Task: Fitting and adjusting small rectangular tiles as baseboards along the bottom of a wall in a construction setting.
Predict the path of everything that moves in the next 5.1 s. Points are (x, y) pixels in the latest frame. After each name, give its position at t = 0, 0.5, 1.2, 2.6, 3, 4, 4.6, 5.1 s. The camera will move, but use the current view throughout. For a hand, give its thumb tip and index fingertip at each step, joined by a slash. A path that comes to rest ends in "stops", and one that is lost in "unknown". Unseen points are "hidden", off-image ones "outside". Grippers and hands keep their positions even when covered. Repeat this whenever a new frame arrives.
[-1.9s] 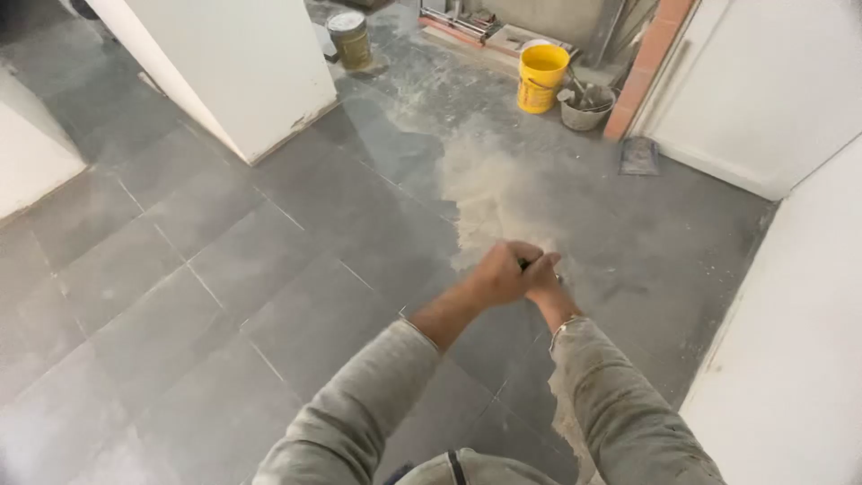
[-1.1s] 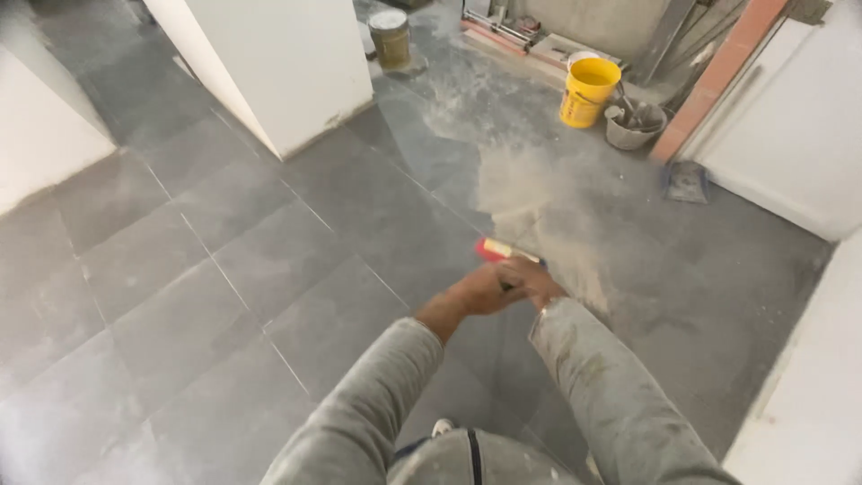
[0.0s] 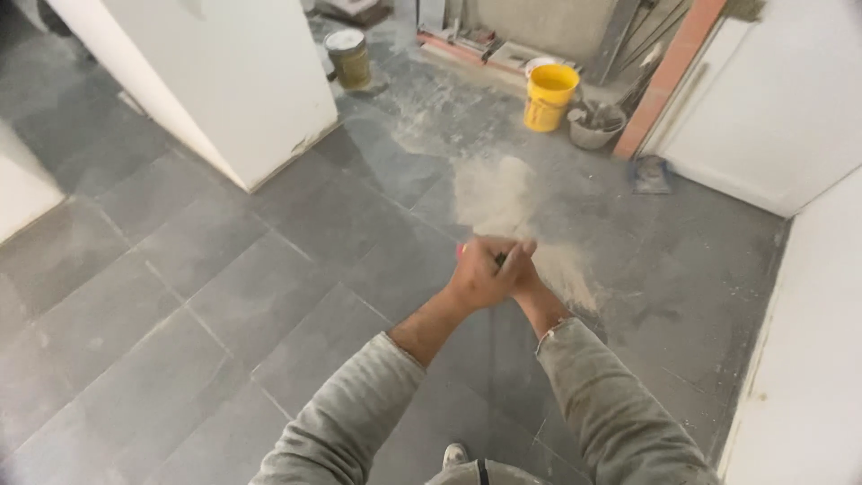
push broom with wooden handle and red-blue bristles: (498, 260) (519, 263) (543, 333) (494, 363) (308, 418) (261, 451) outside (220, 462)
left hand: (533, 248)/(526, 261) (546, 322)/(528, 327) (585, 313)/(570, 323) (513, 337)/(513, 340) (249, 365)/(258, 413) outside outside outside
right hand: (485, 271)/(486, 267) (497, 295)/(510, 292) (516, 315)/(525, 321) (473, 345)/(488, 316) (304, 407)/(320, 406) (264, 454)/(280, 443) outside (233, 452)/(265, 446)

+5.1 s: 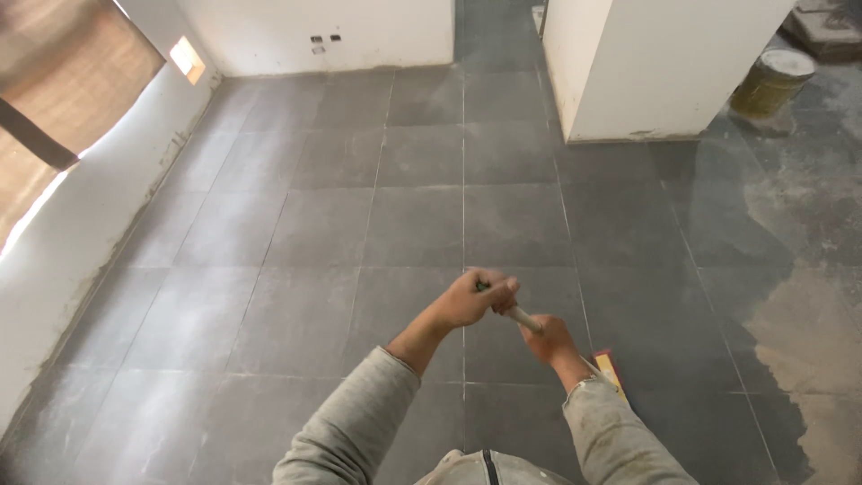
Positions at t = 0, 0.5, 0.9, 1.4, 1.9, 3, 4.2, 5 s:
push broom with wooden handle and red-blue bristles: (531, 323) (542, 355) (647, 483) outside outside outside outside outside
left hand: (517, 285)/(502, 310) (597, 316)/(569, 335) (619, 457)/(607, 468) outside outside outside outside outside
right hand: (519, 317)/(530, 339) (518, 340)/(524, 341) (614, 446)/(620, 462) (686, 466)/(684, 460) (811, 474)/outside outside (818, 477)/outside outside

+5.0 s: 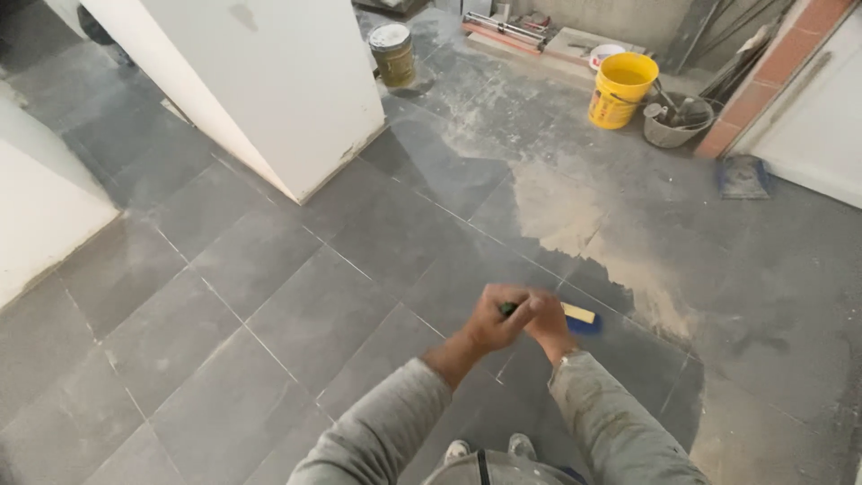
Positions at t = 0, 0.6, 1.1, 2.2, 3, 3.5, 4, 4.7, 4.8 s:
push broom with wooden handle and red-blue bristles: (539, 313) (552, 278) (523, 291) (516, 266) (520, 197) (523, 195) (531, 194) (511, 208) (507, 196)
left hand: (537, 299)/(529, 313) (544, 312)/(534, 317) (550, 261)/(539, 282) (539, 239)/(535, 249) (527, 221)/(516, 226) (550, 153)/(533, 183) (543, 237)/(531, 240) (526, 259)/(514, 268) (517, 229)/(506, 237)
right hand: (512, 296)/(518, 303) (527, 299)/(530, 283) (498, 276)/(505, 271) (501, 260)/(510, 264) (501, 207)/(507, 206) (510, 198)/(521, 207) (521, 213)/(523, 212) (504, 229)/(497, 228) (478, 224)/(486, 221)

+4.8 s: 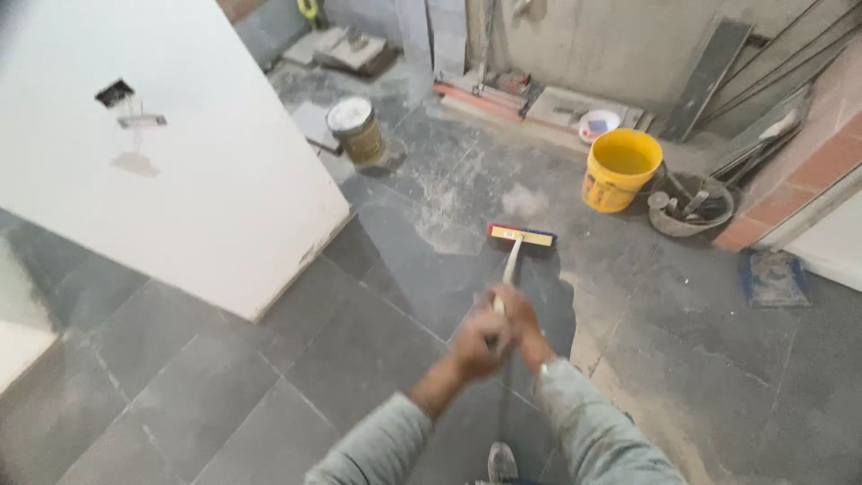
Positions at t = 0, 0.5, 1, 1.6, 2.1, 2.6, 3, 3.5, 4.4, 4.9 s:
push broom with wooden handle and red-blue bristles: (506, 280) (522, 304) (558, 323) (632, 440) outside outside outside outside outside outside
left hand: (516, 335)/(504, 344) (524, 355)/(512, 357) (620, 324)/(583, 337) outside outside outside outside outside outside outside
right hand: (478, 302)/(487, 295) (495, 295)/(502, 304) (534, 312)/(548, 297) (661, 415)/(635, 406) outside outside outside outside outside outside

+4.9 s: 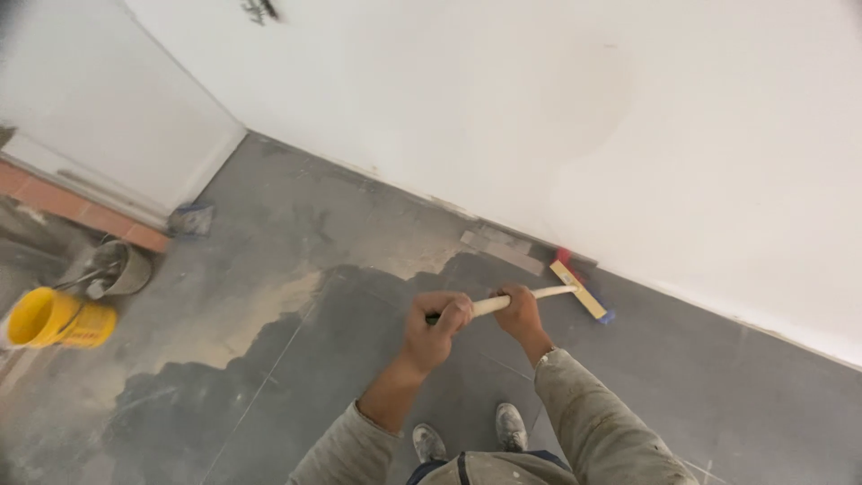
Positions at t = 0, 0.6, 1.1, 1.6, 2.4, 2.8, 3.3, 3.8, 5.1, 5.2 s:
push broom with wooden handle and red-blue bristles: (505, 302) (463, 297) (446, 296) (428, 295) (361, 259) (368, 225) (386, 190) (386, 182) (286, 228) (290, 230)
left hand: (463, 299)/(452, 329) (426, 326)/(428, 344) (367, 318)/(369, 353) (351, 313)/(350, 350) (317, 182)/(334, 224) (347, 89)/(350, 127) (398, 44)/(394, 62) (398, 107)/(395, 126) (286, 218)/(284, 220) (294, 222)/(291, 225)
right hand: (491, 292)/(498, 296) (458, 295)/(464, 296) (437, 294)/(445, 297) (427, 297)/(425, 293) (440, 281)/(449, 252) (463, 263)/(471, 237) (475, 238)/(484, 217) (478, 244)/(485, 229) (496, 242)/(495, 220) (489, 242)/(489, 219)

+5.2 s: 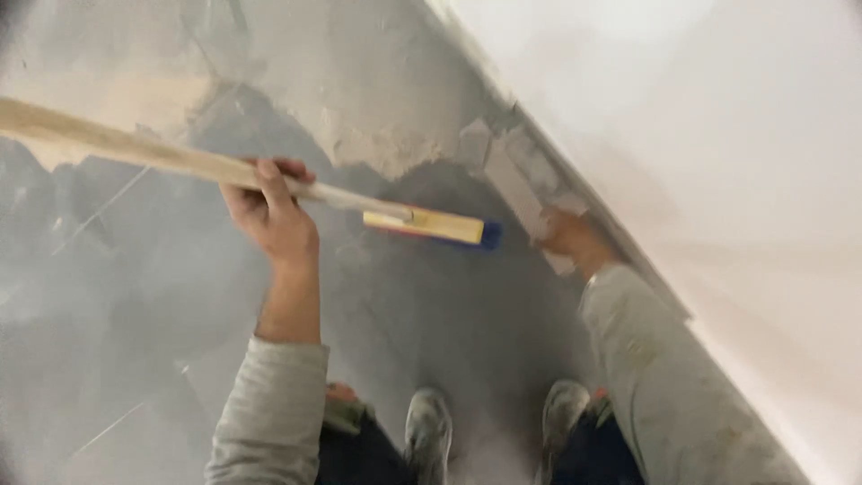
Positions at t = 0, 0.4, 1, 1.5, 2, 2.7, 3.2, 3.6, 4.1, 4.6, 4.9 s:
push broom with wooden handle and red-blue bristles: (256, 176) (263, 154) (235, 155) (254, 145) (310, 142) (348, 159) (363, 172) (342, 173) (316, 174) (295, 175) (301, 180)
small square gray tile piece: (474, 141) (474, 141) (454, 105) (455, 106) (556, 200) (620, 297) (609, 301) (622, 282) (630, 276) stops
long narrow beige tile strip: (521, 198) (521, 198) (521, 198) (521, 198) (521, 198) (521, 198) (521, 198) (521, 198) (521, 198) (505, 167) (508, 173)
left hand: (267, 166)/(261, 165) (280, 140)/(273, 139) (303, 173)/(292, 157) (319, 170)/(303, 152) (349, 158)/(338, 146) (361, 158)/(345, 146) (378, 171)/(362, 161) (358, 172)/(341, 163) (344, 177)/(327, 168) (346, 185)/(331, 177) (341, 185)/(327, 175)
right hand: (536, 242)/(547, 208) (519, 235)/(533, 197) (460, 157)/(464, 114) (470, 152)/(487, 114) (566, 192)/(548, 189) (598, 312)/(615, 290) (592, 306)/(604, 290) (600, 304)/(612, 282) (562, 277)/(581, 247) (530, 240)/(557, 207) (523, 248)/(547, 203)

